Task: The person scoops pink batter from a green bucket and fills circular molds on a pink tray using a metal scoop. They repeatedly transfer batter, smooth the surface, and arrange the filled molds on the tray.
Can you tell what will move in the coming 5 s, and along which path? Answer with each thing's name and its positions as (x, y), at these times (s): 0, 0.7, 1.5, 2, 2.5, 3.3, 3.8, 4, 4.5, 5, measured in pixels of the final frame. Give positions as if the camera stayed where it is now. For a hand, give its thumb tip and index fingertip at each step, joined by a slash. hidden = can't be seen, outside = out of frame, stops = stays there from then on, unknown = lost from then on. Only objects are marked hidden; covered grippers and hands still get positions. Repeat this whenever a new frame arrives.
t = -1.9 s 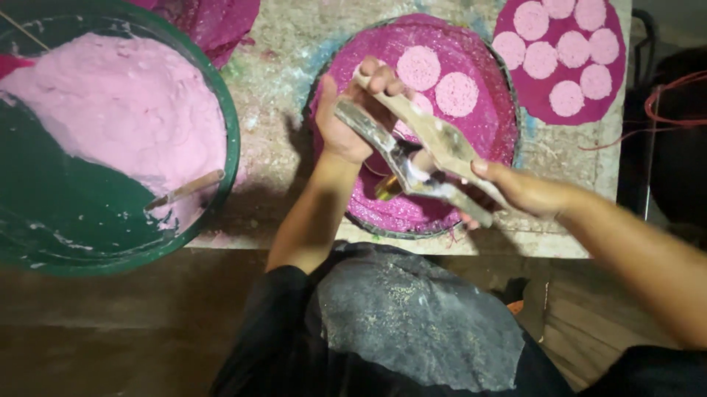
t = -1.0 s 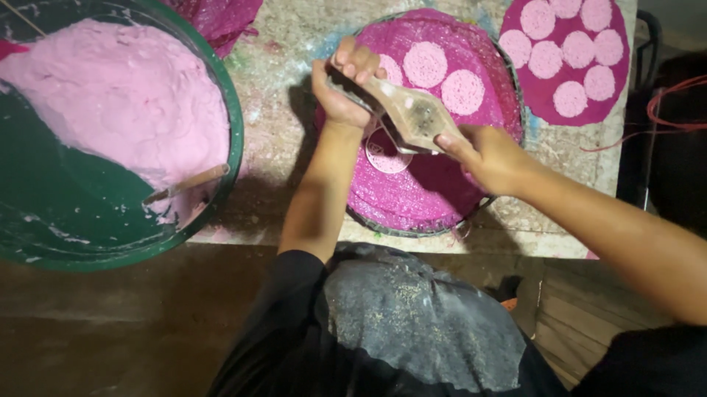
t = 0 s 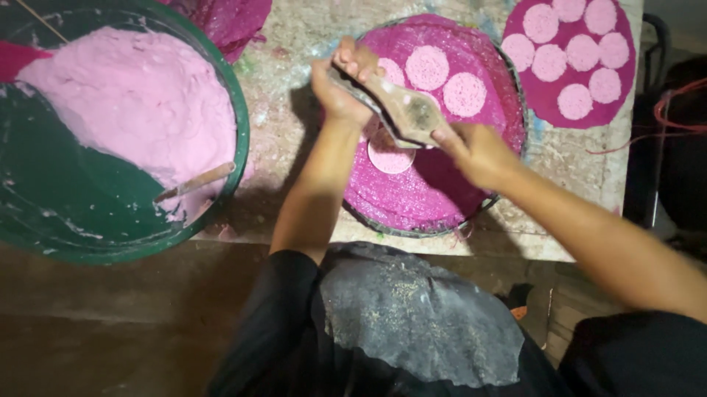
hand-held dough press with brass nozzle: (411, 117) (528, 152) (556, 181) (378, 295) (203, 314) (96, 203) outside outside (36, 179) (15, 188)
white ring mold: (391, 150) (393, 149) (415, 186) (419, 180) stops
green plastic basin of pink dough: (108, 126) (108, 126) (108, 126) (108, 126) (108, 126) (170, 108) (156, 110) (124, 120) stops
red plastic spatula: (15, 58) (15, 58) (15, 58) (15, 58) (15, 58) (15, 58) (15, 58) (15, 58) (15, 58) outside
wooden-handled knife: (196, 182) (196, 182) (196, 182) (196, 182) (196, 182) (196, 182) (196, 182) (196, 182) (141, 161) (138, 203)
left hand: (327, 49)/(340, 59) (391, 177)/(385, 107) (403, 209)/(397, 179) (386, 273)/(403, 249) (143, 294)/(152, 270) (146, 222)/(148, 209) outside outside (88, 175)/(65, 160) (54, 178)/(43, 176)
right hand: (436, 131)/(444, 141) (535, 214)/(496, 191) (558, 241)/(516, 220) (438, 270)/(436, 223) (280, 307)/(293, 267) (199, 29)/(206, 19) (257, 139)/(266, 148) (147, 195)/(141, 192) (191, 163)/(168, 149) (121, 41)/(94, 20)

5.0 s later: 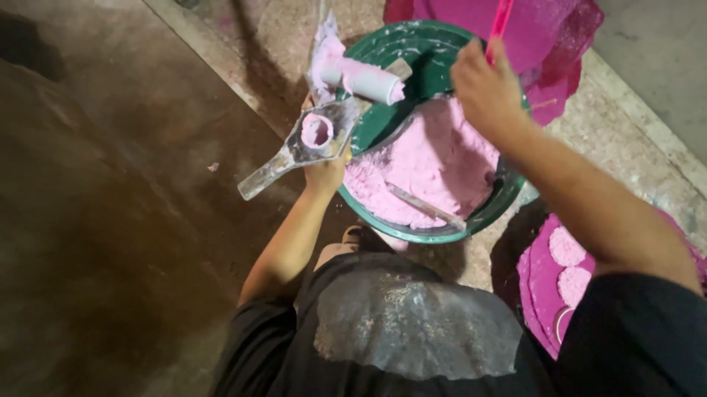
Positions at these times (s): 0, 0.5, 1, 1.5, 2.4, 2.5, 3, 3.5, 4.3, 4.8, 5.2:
hand-held dough press with brass nozzle: (320, 119) (320, 122) (314, 123) (314, 125) (312, 127) (312, 127) (316, 111) (315, 108) (305, 100) (283, 107) (286, 106)
red plastic spatula: (497, 33) (534, 60) (542, 86) (459, 147) (440, 115) (455, 136) (523, 115) (461, 76) (489, 144) (361, 85) (369, 60)
left hand: (346, 131)/(341, 125) (345, 134)/(348, 134) (341, 142)/(345, 139) (339, 144)/(338, 129) (340, 146)/(340, 134) (340, 146)/(340, 133) (343, 128)/(330, 96) (341, 125)/(318, 85) (331, 124)/(332, 118) (310, 116)/(317, 107) (314, 117)/(321, 107)
right hand: (464, 87)/(460, 65) (491, 88)/(498, 86) (535, 84)/(537, 86) (453, 162)/(456, 149) (446, 132)/(433, 125) (448, 157)/(438, 141) (526, 130)/(508, 116) (439, 107)/(437, 104) (479, 167)/(447, 145) (363, 130)/(346, 139) (366, 107)/(356, 111)

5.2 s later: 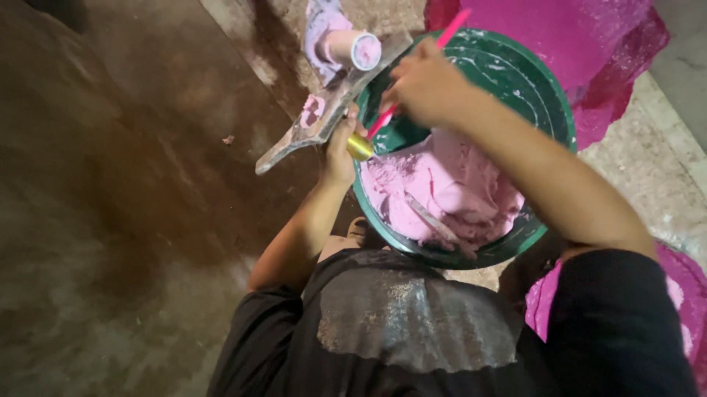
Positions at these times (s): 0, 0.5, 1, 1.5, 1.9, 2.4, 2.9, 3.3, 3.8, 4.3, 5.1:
hand-held dough press with brass nozzle: (323, 105) (335, 93) (336, 100) (331, 91) (331, 96) (331, 97) (335, 95) (383, 138) (393, 156) (384, 149) (375, 112)
red plastic spatula: (414, 75) (434, 52) (432, 81) (421, 102) (551, 147) (513, 172) stops
wooden-handled knife: (440, 226) (440, 226) (440, 226) (440, 226) (440, 226) (426, 202) (414, 234) (472, 243) (428, 274) (395, 291) (390, 155)
left hand: (348, 120)/(356, 109) (364, 109)/(365, 100) (362, 117)/(365, 112) (356, 109)/(358, 103) (353, 114)/(357, 109) (355, 115)/(359, 113) (359, 112)/(359, 108) (392, 143)/(387, 103) (398, 179)/(400, 141) (388, 170)/(392, 113) (391, 127)/(381, 68)
right hand: (401, 115)/(391, 116) (410, 86)/(406, 85) (410, 88)/(412, 84) (409, 118)/(417, 124) (534, 153)/(537, 160) (456, 193)/(444, 189) (455, 243)/(425, 205) (514, 239)/(498, 218) (471, 240)/(467, 221) (460, 246)/(456, 226) (420, 183)/(418, 142)

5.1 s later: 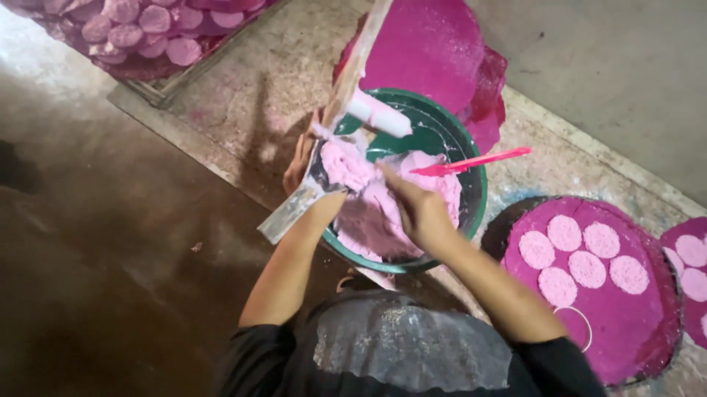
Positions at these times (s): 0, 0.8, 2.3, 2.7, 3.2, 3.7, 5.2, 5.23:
hand-held dough press with brass nozzle: (337, 154) (293, 115) outside outside (639, 346) (616, 308) (603, 290) (601, 287)
wooden-handled knife: (362, 157) (365, 221) (372, 222) stops
round tray with magenta liner: (591, 289) (591, 289) (575, 286) (576, 280) (615, 287) stops
left hand: (354, 165)/(331, 117) (318, 140)/(314, 128) (495, 293)/(472, 254) (507, 237)/(518, 213) (611, 255)/(672, 230) (552, 225)/(566, 216) (534, 200)/(554, 211) (534, 198)/(553, 208)
right hand: (397, 202)/(382, 165) (388, 233)/(380, 204) outside/(694, 364) outside/(658, 351) (693, 392)/(603, 383) (678, 348)/(631, 353) (637, 317)/(613, 344) (635, 316)/(610, 339)

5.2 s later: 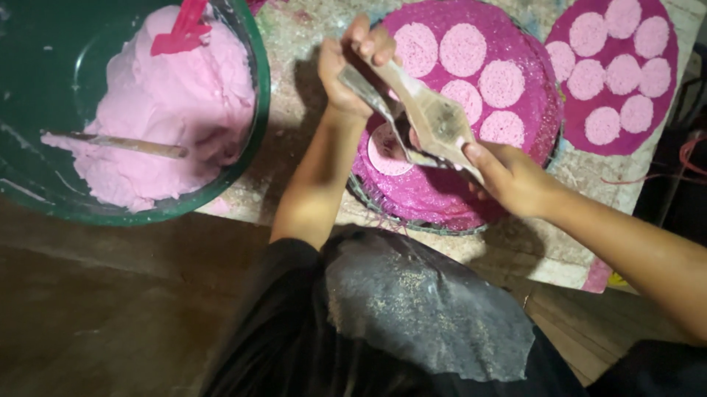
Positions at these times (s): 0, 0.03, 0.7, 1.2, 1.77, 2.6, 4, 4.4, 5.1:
hand-held dough press with brass nozzle: (431, 127) (428, 124) (430, 127) (541, 160) (556, 178) (476, 158) (463, 138) (465, 124) (559, 182)
white ring mold: (391, 149) (391, 149) (391, 149) (387, 148) (441, 156) (464, 164) (464, 164) (464, 164) (436, 149)
left hand: (328, 34)/(355, 41) (325, 30)/(353, 38) (337, 46)/(361, 30) (392, 172)/(374, 113) (433, 184)/(430, 127) (401, 36)/(448, 59) (401, 53)/(413, 68) (404, 30)/(416, 50) (423, 174)/(422, 108)
right hand: (468, 145)/(460, 175) (466, 145)/(457, 170) (476, 181)/(445, 146) (547, 225)/(511, 184) (557, 240)/(522, 202) (508, 175)/(483, 209) (495, 153)/(493, 175) (490, 141)/(489, 160) (559, 230)/(519, 195)

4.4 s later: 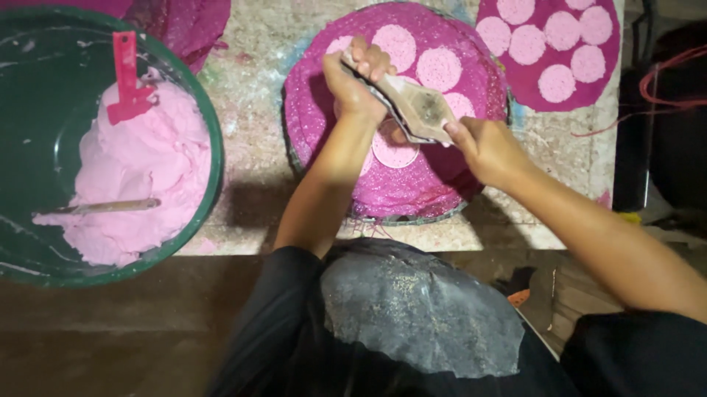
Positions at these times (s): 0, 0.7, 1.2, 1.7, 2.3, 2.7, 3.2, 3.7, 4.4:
hand-held dough press with brass nozzle: (420, 114) (523, 146) (542, 160) (562, 183) (425, 292) (372, 353) (163, 215) outside (8, 208)
white ring mold: (395, 144) (395, 144) (420, 143) (434, 158) (441, 155) stops
wooden-handled knife: (102, 207) (102, 207) (102, 207) (102, 207) (102, 207) (102, 207) (102, 207) (109, 170) (155, 202)
left hand: (338, 44)/(354, 59) (399, 171)/(379, 110) (418, 173)/(393, 110) (433, 188)/(424, 122) (434, 301)/(464, 272) (354, 338)/(353, 315) (165, 258)/(194, 248) outside (33, 190)/outside
right hand: (447, 124)/(455, 142) (532, 192)/(492, 169) (551, 204)/(511, 180) (561, 228)/(526, 203) (481, 287)/(474, 239) (436, 354)/(419, 313) (161, 127)/(106, 117) (155, 175)/(123, 164) (214, 182)/(183, 172)

